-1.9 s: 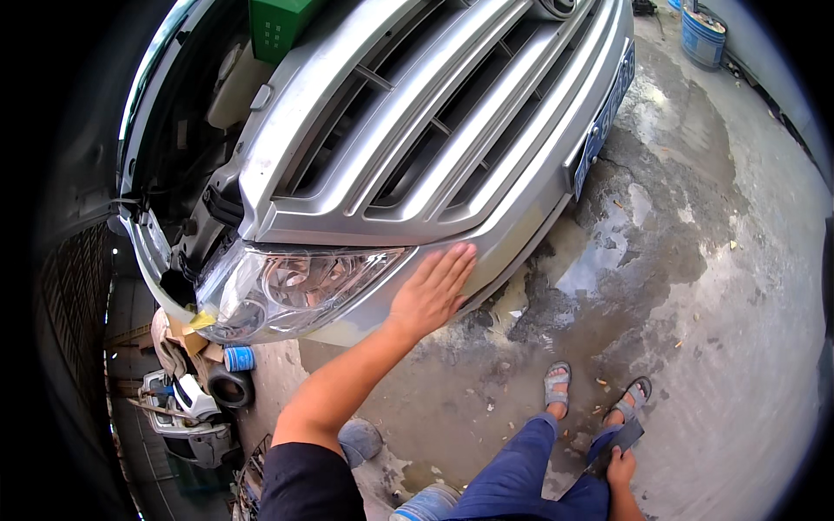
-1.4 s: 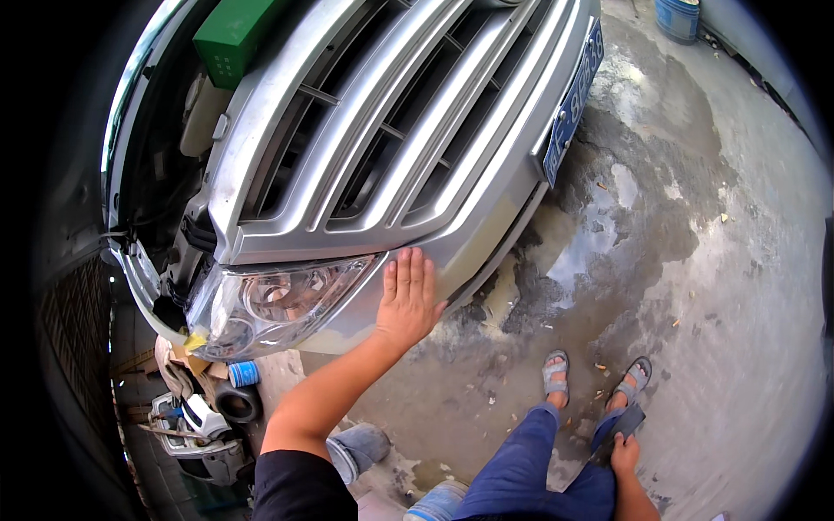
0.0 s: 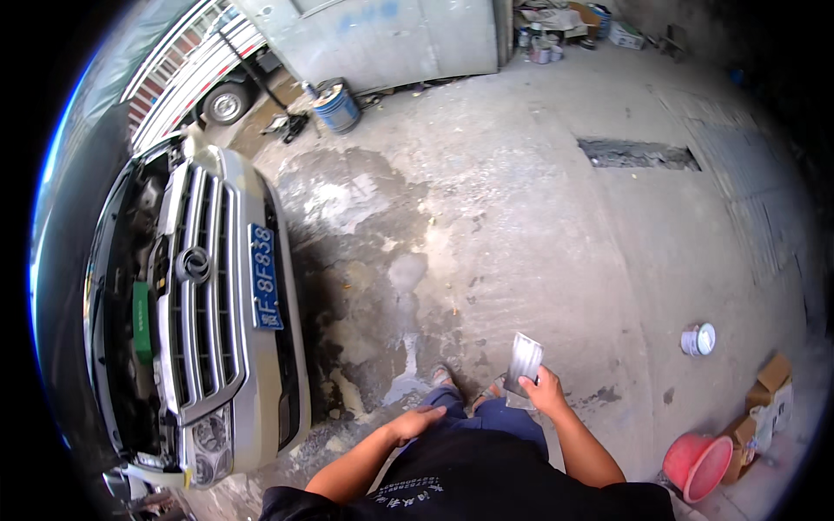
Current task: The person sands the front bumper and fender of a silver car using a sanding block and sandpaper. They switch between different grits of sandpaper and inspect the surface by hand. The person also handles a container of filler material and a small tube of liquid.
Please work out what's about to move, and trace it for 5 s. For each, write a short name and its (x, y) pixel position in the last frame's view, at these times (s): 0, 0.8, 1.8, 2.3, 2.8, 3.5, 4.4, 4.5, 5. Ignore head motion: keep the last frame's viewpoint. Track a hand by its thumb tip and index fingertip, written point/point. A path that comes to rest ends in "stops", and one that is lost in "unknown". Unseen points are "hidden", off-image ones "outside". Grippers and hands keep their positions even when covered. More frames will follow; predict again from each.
thin metal putty scraper: (525, 358) (657, 276) (764, 250) (772, 203) (780, 173) (790, 209) (790, 207) (790, 213) (780, 229)
thin metal putty scraper: (519, 391) (652, 320) (771, 275) (776, 213) (778, 209) (793, 238) (792, 255) (786, 255) (806, 248)
left hand: (442, 408)/(436, 408) (656, 254)/(652, 256) (763, 232)/(768, 257) (771, 185)/(776, 208) (778, 156)/(784, 174) (792, 195)/(790, 207) (792, 202)/(789, 199) (792, 211)/(790, 207) (784, 216)/(777, 222)
right hand: (521, 378)/(530, 375) (664, 301)/(657, 313) (774, 262)/(769, 249) (781, 205)/(775, 196) (782, 206)/(778, 198) (799, 236)/(797, 228) (793, 255)/(791, 250) (788, 242)/(786, 247) (808, 249)/(805, 253)

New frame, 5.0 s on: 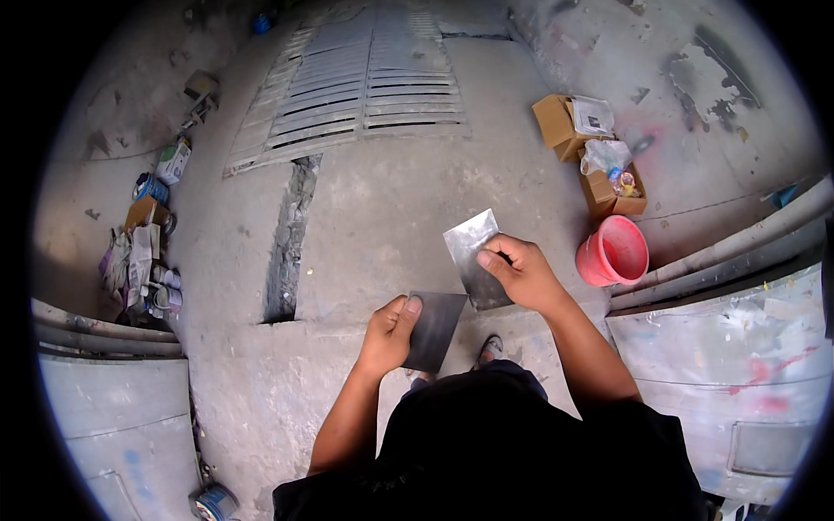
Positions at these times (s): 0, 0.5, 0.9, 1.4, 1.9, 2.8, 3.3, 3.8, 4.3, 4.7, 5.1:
thin metal putty scraper: (433, 330) (419, 340) (419, 319) (425, 328) (425, 344) (426, 338) (439, 354) (447, 360) stops
thin metal putty scraper: (478, 259) (451, 305) (477, 318) (502, 302) (450, 310) (467, 314) (462, 299) (463, 299) (460, 298) (468, 306) (467, 300)
left hand: (417, 304)/(421, 319) (409, 313)/(407, 323) (407, 323)/(404, 319) (412, 323)/(406, 323) (419, 322)/(413, 323) (408, 323)/(418, 295) (437, 330)/(441, 304) (433, 325)/(430, 297) (434, 329)/(427, 304) (434, 331)/(431, 309) (437, 334)/(437, 313)
right hand: (482, 262)/(483, 263) (453, 310)/(460, 308) (471, 304)/(480, 298) (494, 294)/(498, 290) (456, 326)/(459, 320) (473, 312)/(492, 259) (468, 302)/(494, 241) (470, 306)/(495, 247) stops

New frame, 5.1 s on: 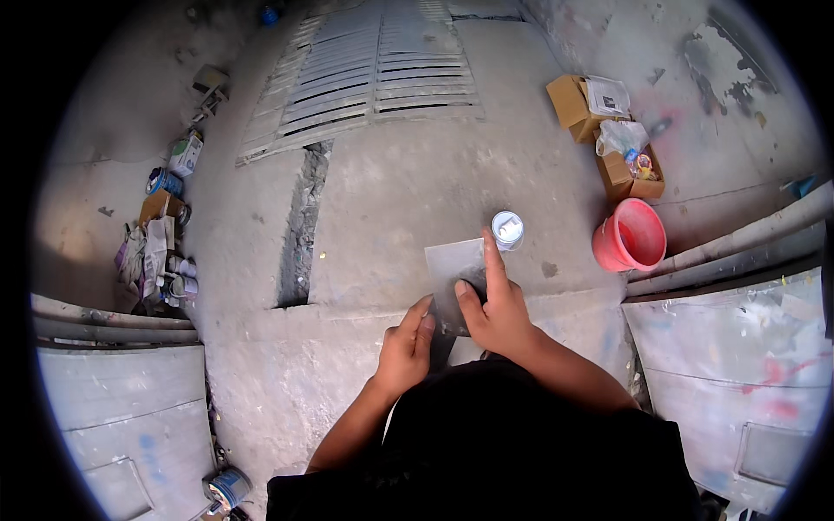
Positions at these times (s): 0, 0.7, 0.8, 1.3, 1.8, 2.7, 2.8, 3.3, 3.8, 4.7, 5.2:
thin metal putty scraper: (440, 346) (436, 340) (438, 338) (436, 325) (391, 284) (405, 287) (388, 279) (388, 294) (409, 326) (444, 339) (404, 330)
thin metal putty scraper: (456, 284) (460, 289) (464, 295) (477, 243) (453, 312) (482, 277) (487, 286) (478, 269) (461, 304) (448, 274) (454, 276)
left hand: (429, 319)/(430, 297) (424, 309)/(427, 287) (428, 310)/(430, 290) (416, 306)/(421, 291) (375, 274)/(364, 261) (388, 271)/(380, 253) (374, 269)/(364, 251) (379, 278)/(373, 267) (429, 275)/(430, 270) (455, 286)/(454, 284) (401, 280)/(410, 285)
right hand: (465, 291)/(490, 232) (465, 292)/(488, 234) (465, 291)/(489, 234) (480, 240)/(510, 193) (465, 308)/(457, 291) (476, 266)/(478, 275) (482, 271)/(485, 277) (480, 253)/(489, 254) (457, 298)/(470, 287) (458, 265)/(470, 264) (465, 258)/(472, 265)

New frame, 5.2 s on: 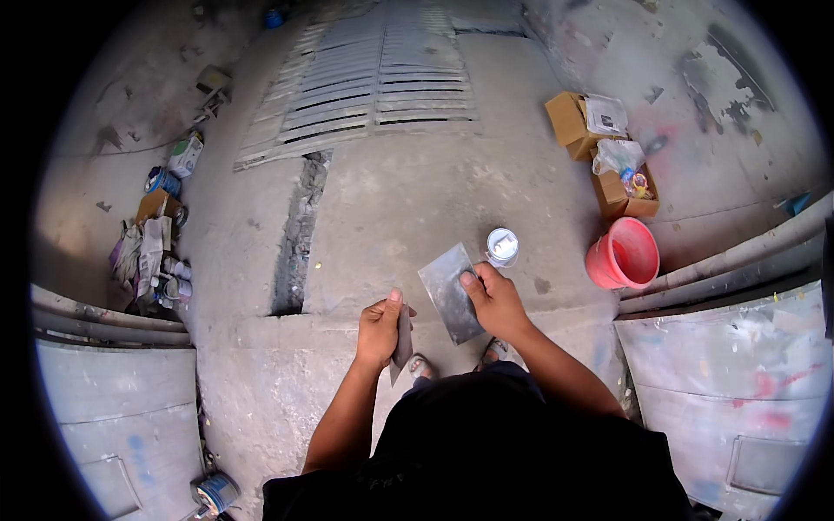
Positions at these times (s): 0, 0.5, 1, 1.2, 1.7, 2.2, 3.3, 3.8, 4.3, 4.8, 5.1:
thin metal putty scraper: (401, 344) (490, 273) (474, 298) (453, 302) (439, 306) (456, 287) (438, 295) (424, 298) (420, 299) (429, 312) (429, 319)
thin metal putty scraper: (452, 293) (428, 294) (411, 297) (416, 310) (427, 331) (424, 312) (426, 317) (419, 318) (420, 308) (410, 291) (407, 286)
left hand: (400, 295)/(409, 301) (413, 289)/(420, 281) (395, 280)/(392, 255) (407, 290)/(423, 263) (420, 313)/(434, 274) (421, 313)/(434, 271) (393, 278)/(441, 263) (384, 277)/(434, 265) (381, 274)/(432, 262) (365, 275)/(421, 255) (364, 276)/(415, 255)
right hand: (464, 276)/(471, 283) (473, 274)/(474, 280) (474, 292)/(474, 282) (457, 288)/(468, 274) (451, 298)/(457, 275) (456, 287)/(460, 265) (443, 298)/(445, 274) (436, 298)/(435, 274) (435, 298)/(432, 273) (435, 304)/(439, 278) (434, 309)/(438, 284)

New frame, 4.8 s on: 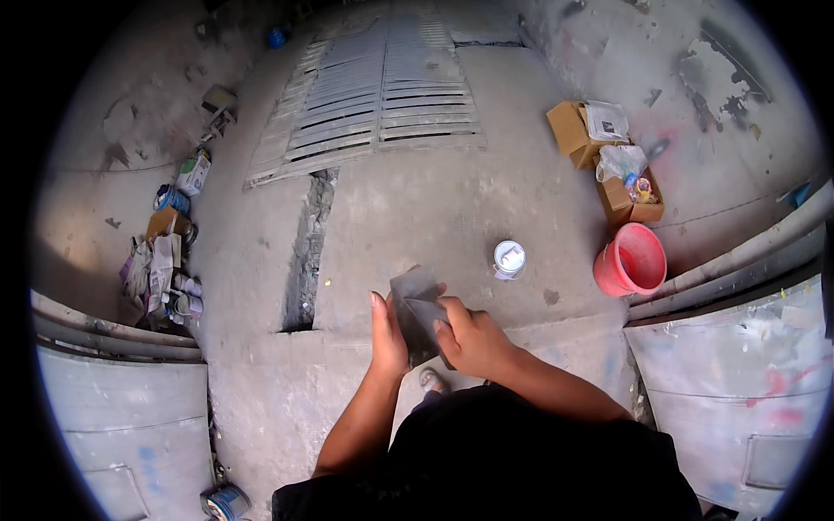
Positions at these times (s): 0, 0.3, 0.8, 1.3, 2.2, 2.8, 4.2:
thin metal putty scraper: (431, 326) (432, 332) (432, 336) (432, 330) (426, 328) (432, 298) (451, 317)
left hand: (368, 291)/(423, 271) (368, 292)/(417, 271) (367, 296)/(417, 273) (369, 295)/(415, 271) (371, 292)/(418, 273) (373, 290)/(416, 274) (405, 303)/(414, 296)
right hand: (438, 318)/(441, 293) (437, 323)/(440, 299) (442, 315)/(446, 291) (440, 316)/(444, 292) (437, 316)/(438, 291) (434, 297)/(438, 271) (453, 306)/(469, 291)

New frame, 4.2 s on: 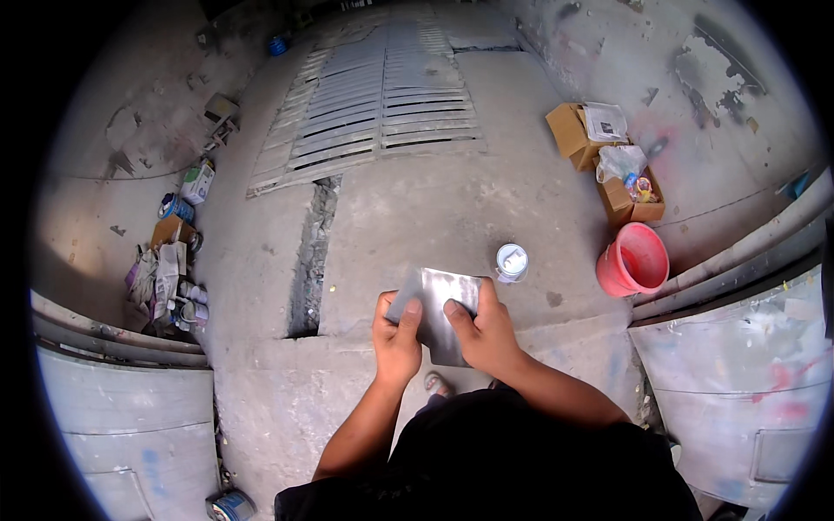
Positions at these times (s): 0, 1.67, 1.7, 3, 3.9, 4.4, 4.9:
thin metal putty scraper: (450, 315) (454, 286) (455, 284) (465, 291) (462, 300) (462, 327) (461, 303)
thin metal putty scraper: (409, 303) (426, 325) (428, 327) (437, 344) (436, 344) (423, 318) (419, 320)
left hand: (405, 302)/(413, 295) (426, 317)/(419, 290) (427, 319)/(421, 292) (431, 329)/(427, 301) (432, 330)/(424, 303) (426, 325)/(421, 299) (421, 323)/(417, 298)
right hand: (451, 304)/(467, 290) (456, 278)/(470, 262) (456, 277)/(471, 261) (468, 286)/(484, 273) (462, 299)/(479, 288) (463, 305)/(480, 292) (460, 290)/(478, 275)

